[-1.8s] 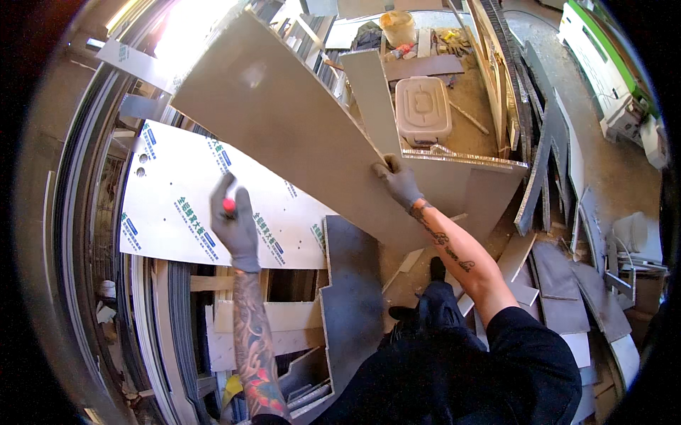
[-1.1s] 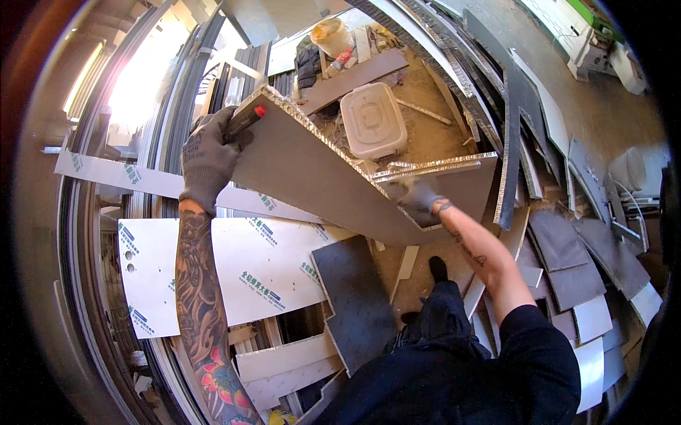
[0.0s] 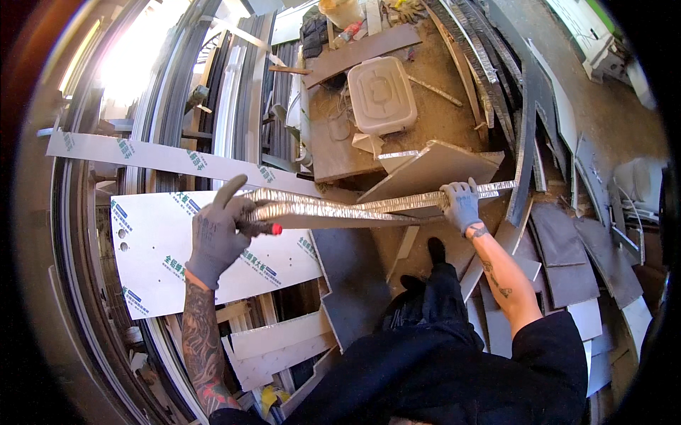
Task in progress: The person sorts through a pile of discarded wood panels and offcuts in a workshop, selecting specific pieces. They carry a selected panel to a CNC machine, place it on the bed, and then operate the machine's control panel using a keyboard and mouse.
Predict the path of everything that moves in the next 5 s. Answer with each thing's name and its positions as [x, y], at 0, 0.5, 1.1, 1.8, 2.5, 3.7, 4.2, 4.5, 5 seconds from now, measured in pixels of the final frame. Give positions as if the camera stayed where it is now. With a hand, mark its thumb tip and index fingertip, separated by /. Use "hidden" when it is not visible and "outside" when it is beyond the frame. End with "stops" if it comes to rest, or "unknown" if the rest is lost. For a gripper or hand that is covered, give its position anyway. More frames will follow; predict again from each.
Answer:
black marker with red cap: [261, 228] [267, 280] [258, 162] [224, 168] [239, 152] [442, 179] [424, 222] [416, 225] [402, 227]
rectangular glossy beige honeycomb panel: [436, 204] [433, 223] [435, 184] [427, 201] [427, 201] hidden [437, 203] [439, 204] [474, 206]
long brown honeycomb panel: [319, 215] [319, 246] [354, 198] [348, 198] [345, 190] [402, 154] [402, 201] [384, 209] [340, 221]
narrow beige honeycomb offcut: [309, 202] [313, 243] [369, 213] [429, 180] [429, 180] [450, 187] [436, 212] [433, 215] [419, 217]
left hand: [257, 224]/[247, 208] [272, 265]/[254, 252] [268, 165]/[254, 151] [231, 169]/[224, 152] [251, 154]/[247, 129] [441, 184]/[440, 167] [419, 222]/[425, 204] [412, 228]/[418, 207] [391, 232]/[400, 210]
right hand: [441, 202]/[443, 190] [445, 221]/[447, 208] [444, 205]/[449, 189] [501, 211]/[501, 206] [486, 188]/[486, 178] [492, 199]/[493, 191] [502, 223]/[504, 220] [498, 221]/[497, 219] [520, 225]/[519, 221]

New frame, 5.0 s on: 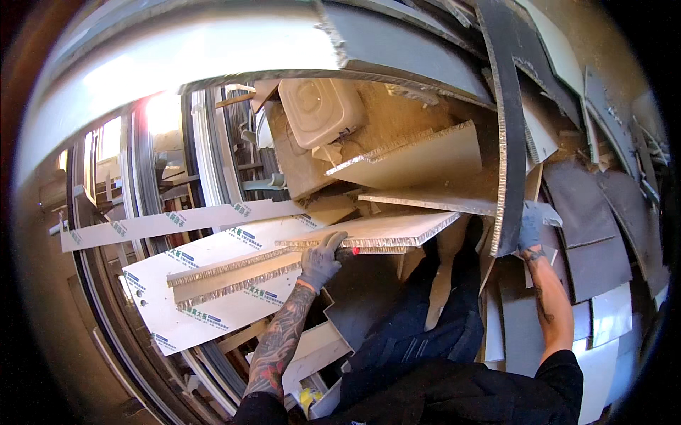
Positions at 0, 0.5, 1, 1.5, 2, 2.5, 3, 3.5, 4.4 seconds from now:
black marker with red cap: [348, 252] [318, 215] [329, 151] [350, 133] [364, 130] [496, 258] [613, 305] hidden [478, 182]
rectangular glossy beige honeycomb panel: [452, 198] [522, 234] [556, 351] [576, 408] [579, 408] [612, 390] hidden hidden hidden
long brown honeycomb panel: [250, 278] [245, 245] [250, 193] [254, 180] [277, 188] stops
narrow beige honeycomb offcut: [378, 229] [369, 193] [388, 161] [408, 157] [427, 177] [415, 160] stops
left hand: [337, 259]/[342, 234] [321, 224]/[315, 205] [332, 167]/[326, 147] [353, 149]/[348, 132] [376, 141]/[366, 123] [503, 267]/[513, 250] [604, 324]/[607, 316] unknown
right hand: [514, 214]/[513, 208] [579, 279]/[585, 275] [570, 423]/outside outside outside outside outside/[566, 413] [602, 362]/[599, 355] [632, 349]/[629, 347]

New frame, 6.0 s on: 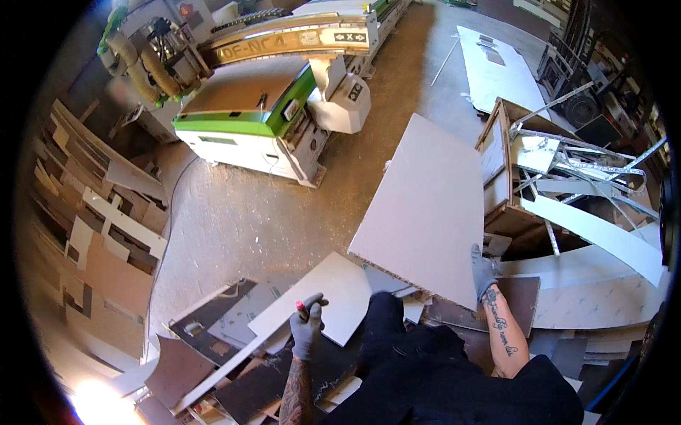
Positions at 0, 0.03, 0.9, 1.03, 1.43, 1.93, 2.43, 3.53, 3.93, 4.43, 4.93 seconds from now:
black marker with red cap: [302, 310] [300, 300] [330, 118] [363, 85] [428, 43] [437, 42] [445, 24] [450, 16] [450, 22] [449, 27] [455, 19]
rectangular glossy beige honeycomb panel: [426, 212] [427, 207] [420, 94] [428, 85] [457, 58] [467, 42] [469, 30] [467, 26] [468, 33] [467, 36] [477, 27]
left hand: [318, 306]/[321, 297] [315, 294]/[319, 285] [338, 119]/[341, 120] [375, 84]/[378, 85] [432, 41]/[434, 48] [440, 41]/[438, 45] [448, 24]/[447, 28] [453, 17]/[450, 19] [452, 23]/[449, 24] [451, 27]/[448, 28] [457, 20]/[456, 21]
right hand: [472, 247]/[466, 263] [473, 241]/[467, 258] [442, 108]/[439, 121] [447, 101]/[446, 112] [463, 77]/[464, 87] [478, 50]/[477, 55] [480, 39]/[481, 43] [471, 32]/[468, 33] [468, 33]/[465, 35] [464, 33]/[462, 35] [472, 24]/[468, 24]

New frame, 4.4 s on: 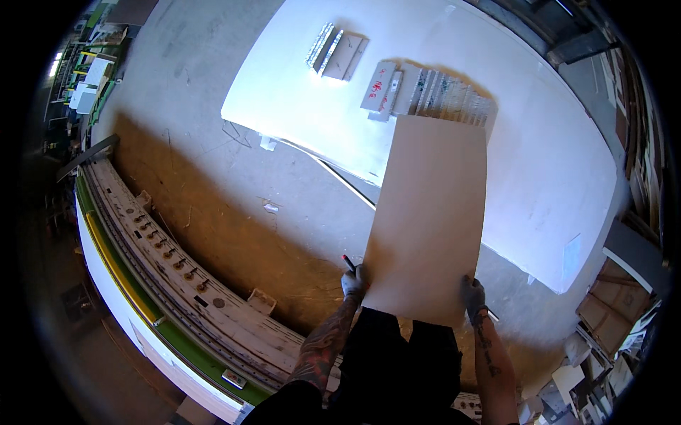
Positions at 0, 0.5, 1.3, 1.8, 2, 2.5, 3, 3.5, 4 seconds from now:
black marker with red cap: [350, 266] [338, 261] outside hidden outside hidden hidden hidden outside
rectangular glossy beige honeycomb panel: [429, 218] [442, 179] [643, 269] hidden outside outside outside outside outside
left hand: [361, 265]/[364, 277] [351, 259]/[359, 261] outside unknown
right hand: [465, 275]/[464, 282] [492, 266]/[479, 279] [578, 372]/[564, 372] outside outside outside outside outside unknown

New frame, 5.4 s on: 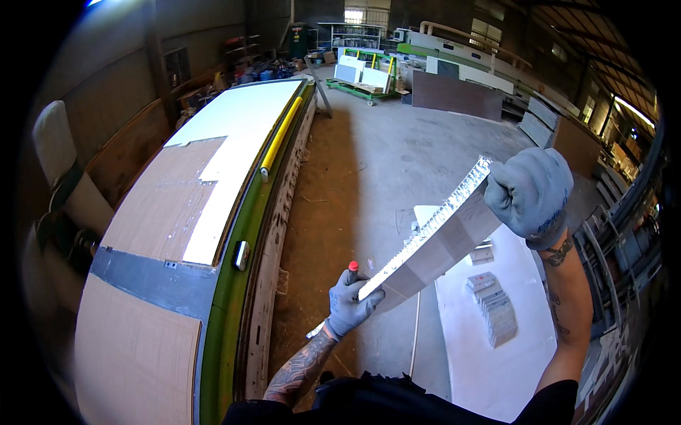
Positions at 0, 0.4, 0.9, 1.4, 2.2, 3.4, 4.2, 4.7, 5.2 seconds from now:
black marker with red cap: [352, 273] [370, 268] [412, 251] [448, 244] [453, 252] [523, 397] hidden hidden hidden
rectangular glossy beige honeycomb panel: [436, 244] [457, 252] [517, 215] [548, 200] [559, 189] [565, 404] hidden hidden hidden
left hand: [379, 292]/[375, 287] [395, 292]/[388, 287] [431, 279]/[430, 282] [461, 267]/[463, 283] [468, 283]/[473, 292] [520, 418]/[510, 412] unknown
right hand: [504, 174]/[500, 173] [490, 183]/[492, 178] [576, 217]/[589, 187] [606, 337]/[609, 322] [615, 337]/[621, 326] unknown

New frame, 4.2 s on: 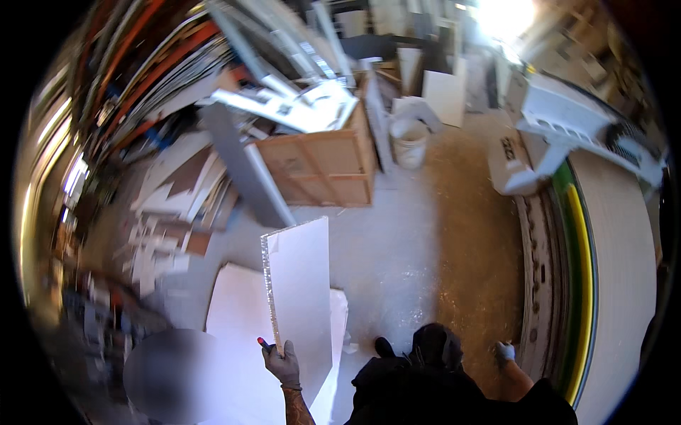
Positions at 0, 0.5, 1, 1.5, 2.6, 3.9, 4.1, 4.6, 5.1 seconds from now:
black marker with red cap: [265, 346] [352, 134] [401, 66] [446, 37] [551, 38] [582, 88] [587, 97] [601, 128] [607, 136]
rectangular glossy beige honeycomb panel: [300, 303] [396, 129] [430, 69] [468, 49] [534, 52] [590, 104] [593, 112] [604, 129] [612, 129]
left hand: [289, 345]/[282, 353] [375, 143]/[364, 147] [414, 72]/[407, 75] [455, 45]/[449, 45] [547, 42]/[549, 42] [584, 88]/[583, 90] [589, 97]/[588, 99] [604, 129]/[603, 131] [610, 138]/[609, 138]
right hand: [495, 342]/[493, 345] [488, 295]/[484, 300] [498, 192]/[499, 199] [451, 168]/[448, 174] [558, 81]/[557, 86] [577, 108]/[576, 116] [577, 111]/[576, 119] [582, 106]/[581, 112] [592, 100]/[596, 106]

